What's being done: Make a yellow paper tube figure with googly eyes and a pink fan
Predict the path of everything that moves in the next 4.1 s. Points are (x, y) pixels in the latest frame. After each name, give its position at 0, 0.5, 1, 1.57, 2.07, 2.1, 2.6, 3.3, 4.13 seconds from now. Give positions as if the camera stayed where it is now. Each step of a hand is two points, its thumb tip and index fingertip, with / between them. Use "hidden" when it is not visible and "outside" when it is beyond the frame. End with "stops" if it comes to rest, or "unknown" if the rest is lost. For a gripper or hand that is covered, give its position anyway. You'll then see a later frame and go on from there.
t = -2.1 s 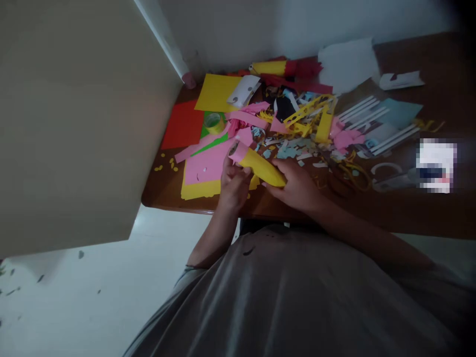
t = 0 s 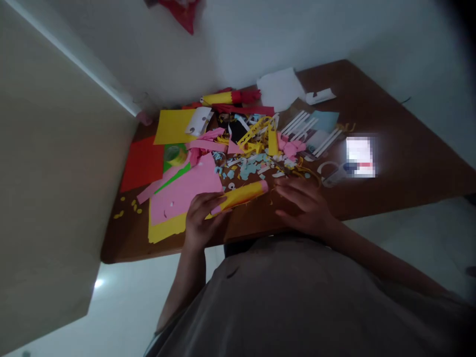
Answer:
glue bottle with blue cap: (339, 176) (343, 173) (311, 192) (259, 193) (249, 201) (249, 202) (241, 208) (245, 198) (256, 184)
left hand: (226, 209)/(225, 198) (235, 221)/(235, 213) (234, 219)/(233, 210) (238, 222)/(233, 209) (232, 219)/(229, 206) stops
right hand: (279, 210)/(274, 187) (327, 175)/(338, 170) (303, 186)/(304, 172) (247, 197)/(254, 207) unknown

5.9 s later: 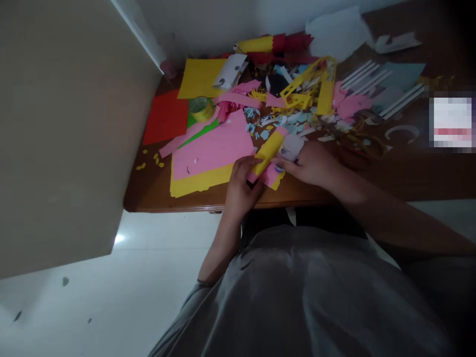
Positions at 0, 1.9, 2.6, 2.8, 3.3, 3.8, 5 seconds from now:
yellow and pink paper tube: (268, 153) (265, 152) (298, 142) (301, 143) (313, 151) (310, 157) (313, 150)
glue bottle with blue cap: (289, 153) (456, 141) stops
left hand: (262, 177)/(261, 163) (268, 163)/(263, 155) (301, 154)/(295, 147) (297, 154)/(295, 150) (309, 165)/(309, 164) (296, 142)/(314, 164) (305, 162)/(280, 154)
right hand: (274, 160)/(281, 159) (400, 188)/(430, 176) (325, 146)/(315, 140) (336, 145)/(344, 103) (344, 135)/(345, 131) (329, 134)/(330, 132) (343, 140)/(348, 139)

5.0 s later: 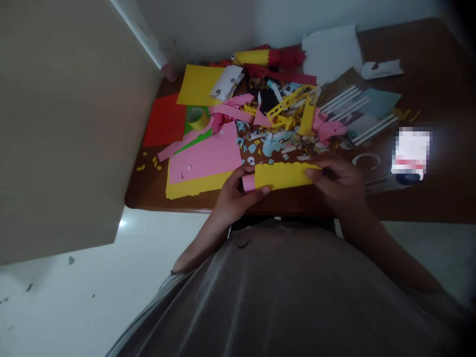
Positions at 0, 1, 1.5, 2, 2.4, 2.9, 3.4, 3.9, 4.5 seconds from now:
yellow and pink paper tube: (281, 177) (280, 177) (281, 179) (283, 180) (279, 179) (266, 175) (268, 172) (266, 174) (266, 179)
left hand: (270, 189)/(257, 176) (265, 181)/(257, 178) (267, 184)/(257, 174) (263, 178)/(261, 170) (265, 180)/(250, 164) (276, 172)/(266, 159) (265, 167)/(268, 159) (270, 170)/(264, 164) (262, 165)/(260, 166)
right hand: (306, 171)/(310, 170) (303, 172)/(308, 165) (302, 177)/(306, 161) (304, 180)/(314, 160) (289, 178)/(298, 161) (281, 180)/(288, 179) (289, 180)/(284, 175) (273, 195)/(285, 156) (266, 197)/(269, 169)

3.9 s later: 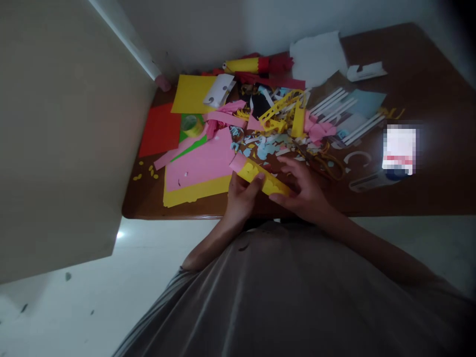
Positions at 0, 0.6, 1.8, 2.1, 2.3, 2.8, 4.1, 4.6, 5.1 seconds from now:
yellow and pink paper tube: (261, 178) (262, 182) (262, 188) (263, 187) (264, 189) (261, 194) (269, 203) (263, 192) (264, 188)
left hand: (264, 173)/(259, 168) (257, 169)/(255, 169) (259, 166)/(258, 168) (262, 170)/(259, 166) (265, 174)/(258, 166) (263, 175)/(251, 158) (270, 191)/(264, 162) (261, 172)/(248, 158) (259, 175)/(266, 171)
right hand: (269, 198)/(278, 159) (263, 200)/(265, 172) (260, 201)/(256, 190) (262, 203)/(260, 191) (263, 206)/(261, 194) (263, 209)/(259, 196) (268, 184)/(262, 179) (264, 192)/(257, 187) (267, 184)/(260, 185)

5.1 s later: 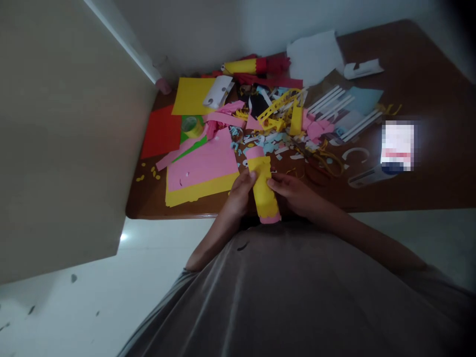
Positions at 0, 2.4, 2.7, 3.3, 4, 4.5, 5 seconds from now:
yellow and pink paper tube: (263, 185) (248, 185) (249, 192) (254, 192) (262, 190) (265, 189) (264, 187)
glue bottle with blue cap: (374, 175) (330, 160) (308, 154) (294, 155) (295, 159) (295, 162) (297, 173)
left hand: (257, 172)/(265, 169) (241, 168)/(259, 165) (233, 173)/(261, 175) (261, 197)/(262, 183) (257, 178)/(264, 164) (263, 179)/(262, 160) (262, 177)/(260, 158)
right hand: (266, 181)/(259, 183) (340, 151)/(325, 145) (302, 157)/(292, 158) (301, 137)/(289, 157) (286, 159)/(286, 161) (278, 168)/(284, 163) (276, 181)/(290, 174)

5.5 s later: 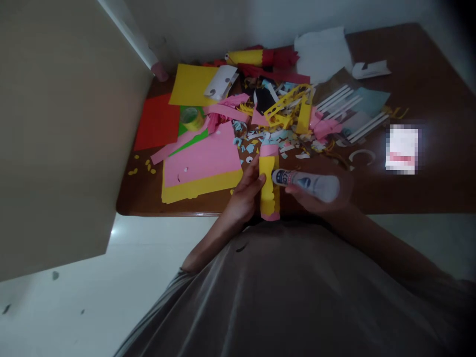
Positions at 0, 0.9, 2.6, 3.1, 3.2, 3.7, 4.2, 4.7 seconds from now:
glue bottle with blue cap: (305, 183) (300, 207) hidden hidden hidden (309, 206) (299, 181) (295, 156)
left hand: (268, 174)/(263, 152) (260, 169)/(254, 150) (260, 197)/(266, 158) (257, 198)/(267, 160) (259, 198)/(266, 157) (264, 195)/(260, 152) (263, 190)/(261, 152) (262, 193)/(265, 155)
right hand: (281, 189)/(294, 179) (279, 211)/(294, 200) unknown

